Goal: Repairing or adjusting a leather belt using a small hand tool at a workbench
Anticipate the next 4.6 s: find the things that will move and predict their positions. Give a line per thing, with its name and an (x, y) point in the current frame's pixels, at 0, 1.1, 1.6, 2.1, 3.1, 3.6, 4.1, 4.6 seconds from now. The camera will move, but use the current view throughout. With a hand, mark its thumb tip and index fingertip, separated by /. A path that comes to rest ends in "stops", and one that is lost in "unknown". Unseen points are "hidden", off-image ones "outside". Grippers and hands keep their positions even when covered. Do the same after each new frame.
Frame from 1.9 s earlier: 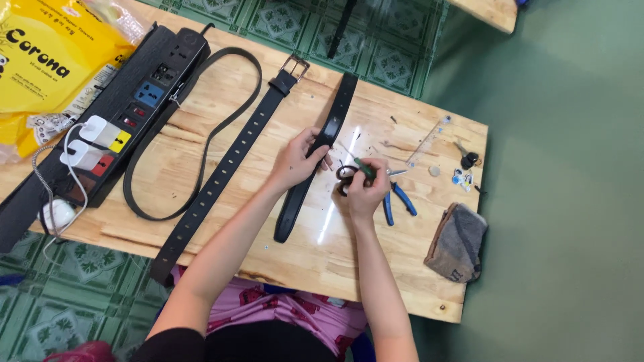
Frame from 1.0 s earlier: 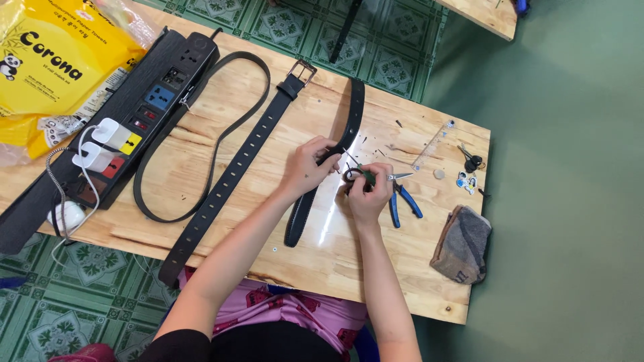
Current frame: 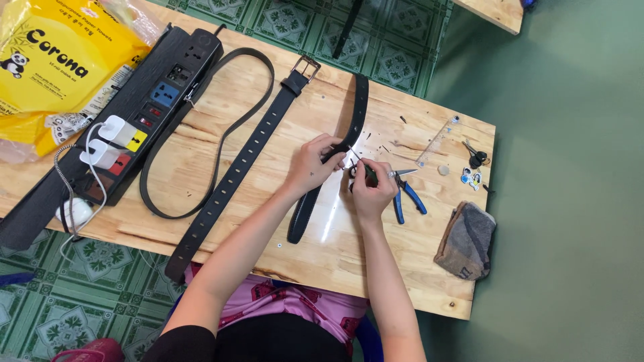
right hand: (361, 160)/(362, 159) (362, 159)/(362, 159) (359, 159)/(360, 157) (356, 164)/(355, 159) (360, 162)/(375, 161) (365, 162)/(378, 166) (381, 164)/(389, 167) (372, 161)/(376, 161)

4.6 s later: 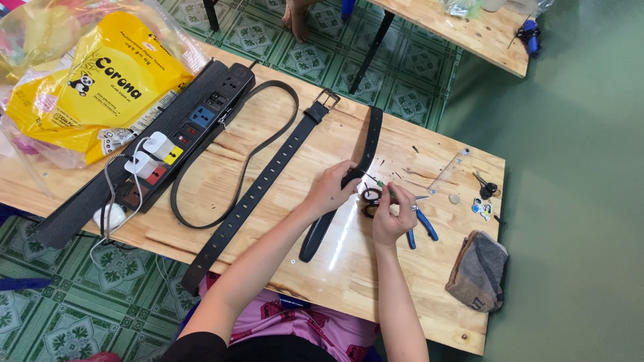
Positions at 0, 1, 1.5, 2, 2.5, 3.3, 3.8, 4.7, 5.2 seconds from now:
right hand: (386, 184)/(390, 184) (370, 186)/(375, 186) (369, 186)/(374, 187) (370, 188)/(375, 192) (368, 187)/(373, 193) (370, 186)/(374, 190) (372, 182)/(375, 180) (380, 192)/(381, 191) (382, 185)/(380, 185)

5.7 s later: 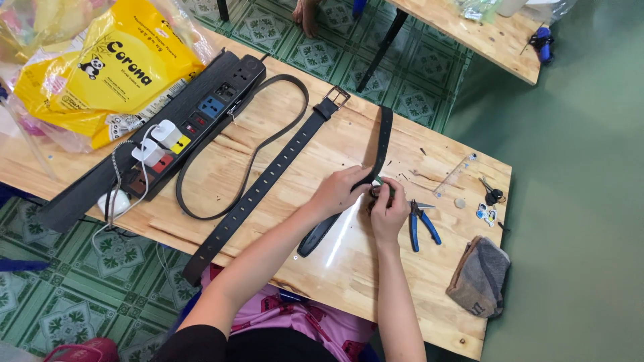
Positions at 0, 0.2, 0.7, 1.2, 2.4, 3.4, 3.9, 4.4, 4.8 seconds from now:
small green-handled screwdriver: (381, 183) (383, 184) (395, 195) (389, 185) (391, 190) (383, 184) (397, 194) (395, 190) (400, 188)
right hand: (386, 181)/(383, 178) (387, 183)/(384, 180) (400, 200)/(402, 199) (397, 191)/(397, 189) (400, 195)/(397, 192) (387, 182)/(386, 180) (409, 202)/(404, 198) (408, 192)/(402, 190) (417, 190)/(408, 188)

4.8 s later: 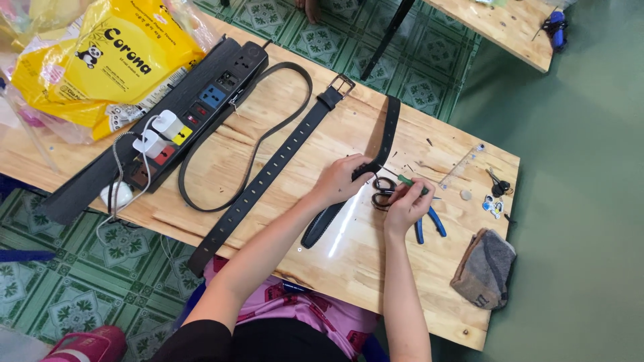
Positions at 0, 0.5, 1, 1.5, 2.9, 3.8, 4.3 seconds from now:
right hand: (422, 182)/(413, 180) (424, 182)/(417, 180) (421, 184)/(414, 180) (413, 184)/(407, 182) (410, 186)/(407, 182) (407, 180)/(405, 178) (406, 182)/(402, 179)

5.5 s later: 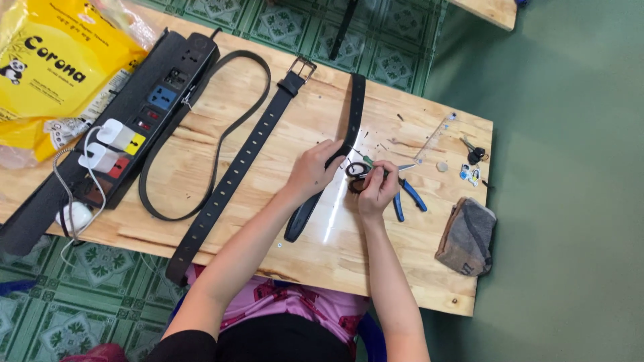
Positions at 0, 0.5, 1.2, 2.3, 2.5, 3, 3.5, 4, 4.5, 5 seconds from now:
left hand: (342, 158)/(347, 144) (348, 165)/(353, 150) (340, 156)/(342, 144) (343, 158)/(345, 144) (337, 151)/(336, 136) (339, 156)/(343, 142) (339, 155)/(341, 140) (341, 148)/(346, 136) (342, 149)/(349, 137) (343, 158)/(350, 144)
right hand: (382, 166)/(373, 166) (374, 159)/(363, 160) (386, 170)/(377, 169) (377, 168)/(368, 169) (391, 174)/(381, 172) (386, 166)/(377, 166) (395, 164)/(384, 163) (393, 166)/(384, 163) (388, 165)/(379, 161) (392, 163)/(385, 161)

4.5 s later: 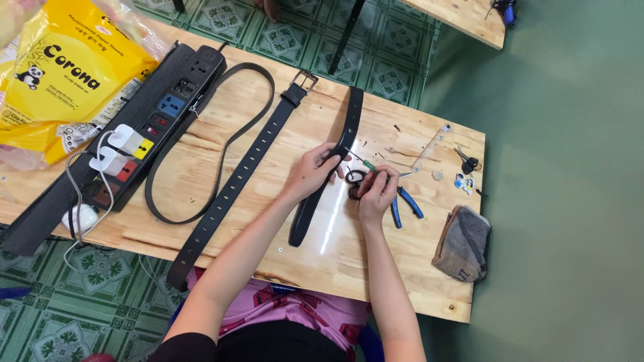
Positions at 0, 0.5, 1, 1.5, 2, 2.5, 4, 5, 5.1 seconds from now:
left hand: (342, 157)/(349, 145) (343, 165)/(349, 152) (342, 164)/(350, 148) (343, 167)/(352, 147) (342, 165)/(348, 150) (339, 163)/(345, 157) (341, 166)/(346, 155) (346, 171)/(351, 150) (345, 172)/(351, 152)
right hand: (385, 173)/(377, 169) (389, 171)/(382, 169) (373, 170)/(369, 170) (356, 168)/(361, 158) (364, 172)/(367, 168) (376, 176)/(372, 171) (390, 171)/(385, 165) (362, 168)/(359, 160) (365, 168)/(362, 162)

